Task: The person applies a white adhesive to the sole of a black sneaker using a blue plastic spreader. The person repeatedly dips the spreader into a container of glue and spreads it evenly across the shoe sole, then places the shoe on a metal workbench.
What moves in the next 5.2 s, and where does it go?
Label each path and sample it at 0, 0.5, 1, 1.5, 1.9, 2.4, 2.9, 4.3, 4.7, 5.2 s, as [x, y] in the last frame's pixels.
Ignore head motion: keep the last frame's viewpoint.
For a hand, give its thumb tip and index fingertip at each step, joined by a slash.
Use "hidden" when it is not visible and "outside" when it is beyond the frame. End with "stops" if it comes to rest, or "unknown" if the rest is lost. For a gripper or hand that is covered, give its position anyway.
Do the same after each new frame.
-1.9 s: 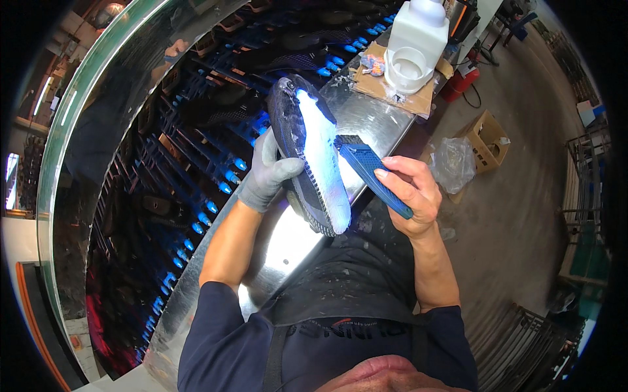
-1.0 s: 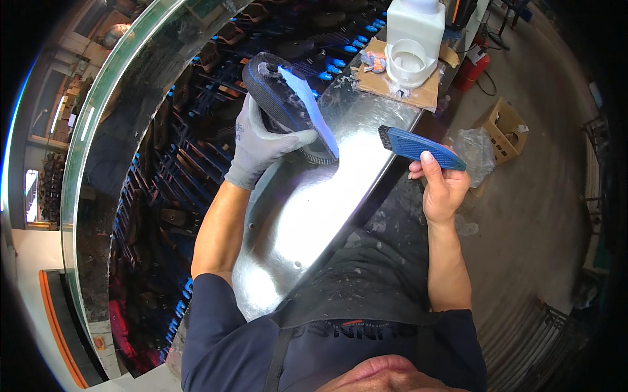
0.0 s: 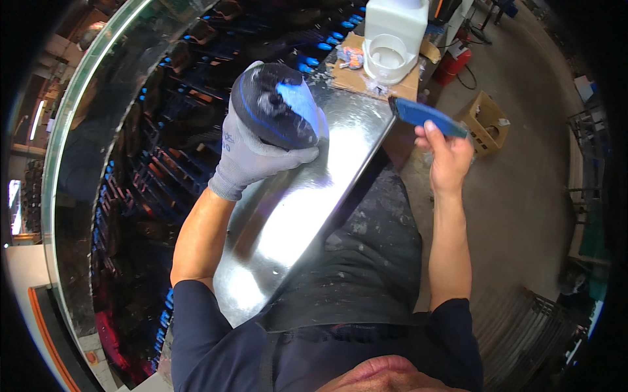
blue-handled glue brush: [427, 118] [403, 45] [403, 49] [404, 64] [375, 127] [367, 123] [360, 145] [354, 159] [350, 183] [361, 182]
black knit sneaker: [278, 106] [283, 168] [288, 189] [286, 190] [286, 189] [287, 188] [285, 189] [298, 173] [299, 169] [303, 167]
left hand: [311, 148]/[272, 72] [299, 197]/[266, 131] [272, 208]/[265, 192] [273, 213]/[260, 193] [256, 215]/[254, 190] [254, 216]/[252, 184] [254, 215]/[254, 185] [278, 198]/[276, 185] [284, 197]/[280, 178] [288, 190]/[288, 171]
right hand: [429, 121]/[428, 116] [402, 46]/[413, 48] [402, 45]/[409, 50] [419, 58]/[415, 61] [391, 123]/[382, 124] [372, 127]/[367, 127] [363, 150]/[363, 140] [358, 166]/[357, 157] [356, 192]/[354, 180] [363, 189]/[362, 182]

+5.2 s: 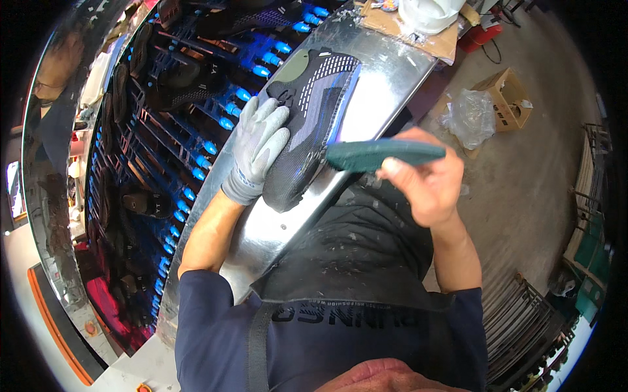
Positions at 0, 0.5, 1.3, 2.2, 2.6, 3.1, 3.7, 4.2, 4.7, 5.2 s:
blue-handled glue brush: [383, 155] [390, 118] [468, 15] [459, 45] [431, 124] [445, 115] [465, 111] [484, 107] [485, 89] [469, 77]
black knit sneaker: [311, 125] [317, 122] [321, 113] [331, 108] [343, 107] [349, 104] [364, 99] [373, 86] [380, 41] [385, 23]
left hand: [290, 151]/[291, 130] [301, 145]/[301, 122] [329, 139]/[311, 88] [339, 136]/[334, 77] [343, 143]/[349, 74] [343, 141]/[358, 74] [359, 127]/[375, 59] [365, 113]/[380, 40] [359, 80]/[390, 11] [359, 66]/outside
right hand: [385, 164]/[384, 154] [399, 123]/[394, 121] [469, 16]/[470, 19] [468, 47]/[462, 49] [442, 136]/[431, 124] [459, 125]/[449, 111] [478, 126]/[471, 110] [490, 130]/[495, 99] [490, 104]/[499, 66] [490, 97]/[484, 62]

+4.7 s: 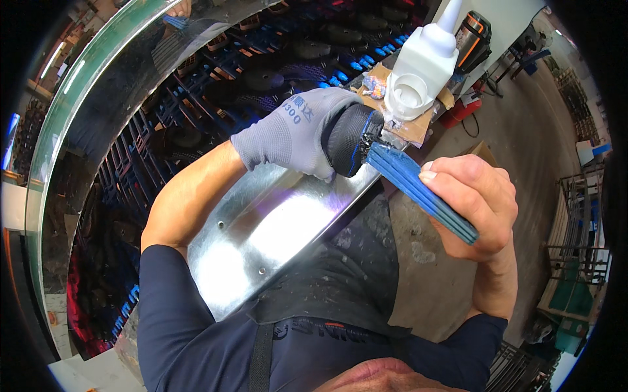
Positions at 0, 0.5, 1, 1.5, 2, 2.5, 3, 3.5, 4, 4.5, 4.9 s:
blue-handled glue brush: [417, 188] [406, 180] [415, 171] [438, 103] [418, 93] [423, 103] [400, 143] [400, 136] [385, 173] [399, 153] [384, 174]
black knit sneaker: [352, 137] [360, 120] [351, 104] [310, 129] [301, 170] [301, 171] [304, 182] [306, 180] stops
left hand: [331, 169]/[365, 111] [332, 157]/[371, 98] [325, 145]/[358, 89] [293, 144]/[294, 103] [275, 187]/[295, 166] [273, 181]/[295, 162] [272, 191]/[295, 164] [275, 191]/[301, 161] [284, 187]/[312, 162] [279, 186]/[301, 162] [281, 184]/[306, 163]
right hand: [423, 197]/[429, 171] [424, 192]/[417, 169] [439, 178]/[425, 161] [444, 102]/[440, 105] [416, 94]/[427, 98] [435, 104]/[430, 106] [409, 150]/[403, 142] [405, 143]/[402, 134] [387, 182]/[392, 168] [400, 162]/[401, 156] [387, 185]/[392, 173]

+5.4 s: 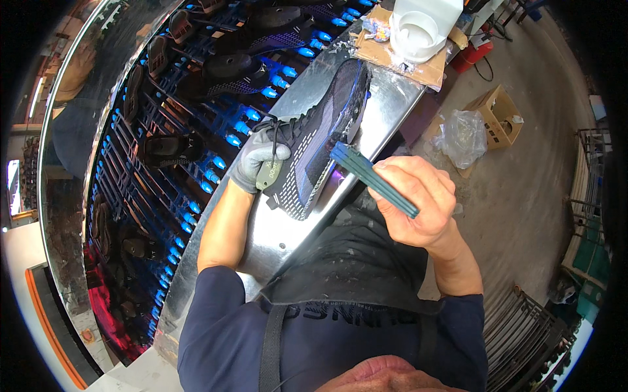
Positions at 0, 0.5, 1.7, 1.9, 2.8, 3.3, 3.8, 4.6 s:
blue-handled glue brush: [371, 178] [347, 199] [447, 33] [452, 54] [413, 110] [429, 129] [426, 128] [410, 124]
black knit sneaker: [318, 142] [321, 142] [313, 122] [315, 106] [314, 99] [309, 87] [310, 56] [302, 48]
left hand: [285, 153]/[310, 126] [290, 152]/[311, 121] [279, 126]/[299, 104] [284, 98]/[304, 82] [275, 83]/[295, 71] [262, 66]/[292, 56] [266, 37]/[302, 27] [258, 33]/[284, 30]
right hand: [378, 184]/[380, 168] [368, 213]/[357, 190] [449, 34]/[447, 39] [460, 58]/[454, 59] [427, 123]/[421, 105] [431, 150]/[432, 119] [442, 139]/[434, 107] [432, 125]/[428, 113]

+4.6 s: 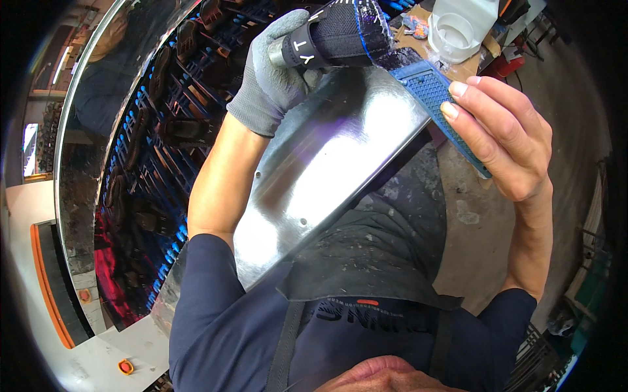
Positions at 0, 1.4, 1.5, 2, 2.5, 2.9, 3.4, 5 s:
blue-handled glue brush: [438, 113] [359, 169] [367, 168] [354, 89] [356, 99] [360, 109] [383, 103] [446, 37]
black knit sneaker: [339, 34] [333, 114] [322, 115] [200, 195] hidden hidden hidden hidden
left hand: [298, 16]/[323, 15] [309, 115]/[335, 102] [301, 118]/[328, 104] [174, 213]/[187, 190] [143, 188]/[142, 186] [140, 177]/[135, 173] [218, 97]/[216, 82] [336, 176]/[315, 110]
right hand: [458, 118]/[456, 102] [367, 196]/[371, 168] [379, 176]/[378, 161] [369, 90]/[358, 91] [375, 99]/[364, 102] [380, 109]/[369, 111] [403, 106]/[392, 103] [446, 37]/[457, 40]

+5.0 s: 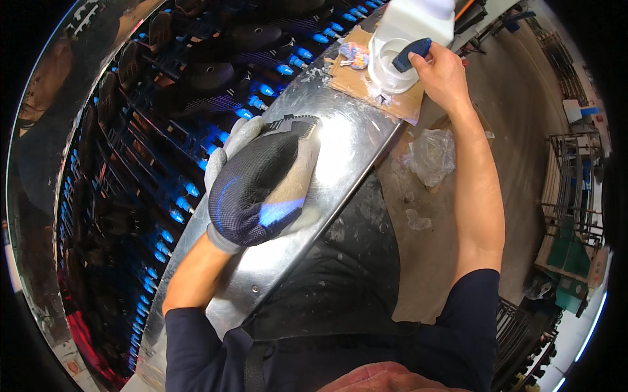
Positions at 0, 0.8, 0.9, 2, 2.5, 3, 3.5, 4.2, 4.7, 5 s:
blue-handled glue brush: [411, 55] [414, 90] [403, 106] [355, 174] [333, 209] [356, 189] [346, 220] [349, 247] [367, 194] [357, 189]
black knit sneaker: [265, 182] [269, 189] [269, 189] [264, 190] [269, 185] [282, 176] [286, 174] [293, 179] [300, 174] [299, 174]
left hand: [317, 210]/[295, 144] [255, 235]/[234, 193] [249, 229]/[234, 196] [228, 224]/[222, 192] [246, 224]/[236, 191] [267, 223]/[256, 188] [272, 223]/[262, 186] [287, 218]/[274, 186] [285, 222]/[286, 189] [289, 222]/[289, 190]
right hand: [412, 55]/[421, 57] [437, 93]/[428, 92] [420, 109]/[409, 109] [360, 182]/[360, 170] [344, 212]/[339, 200] [358, 203]/[356, 192] [349, 229]/[349, 217] [353, 257]/[353, 241] [376, 200]/[368, 191] [377, 189]/[363, 185]

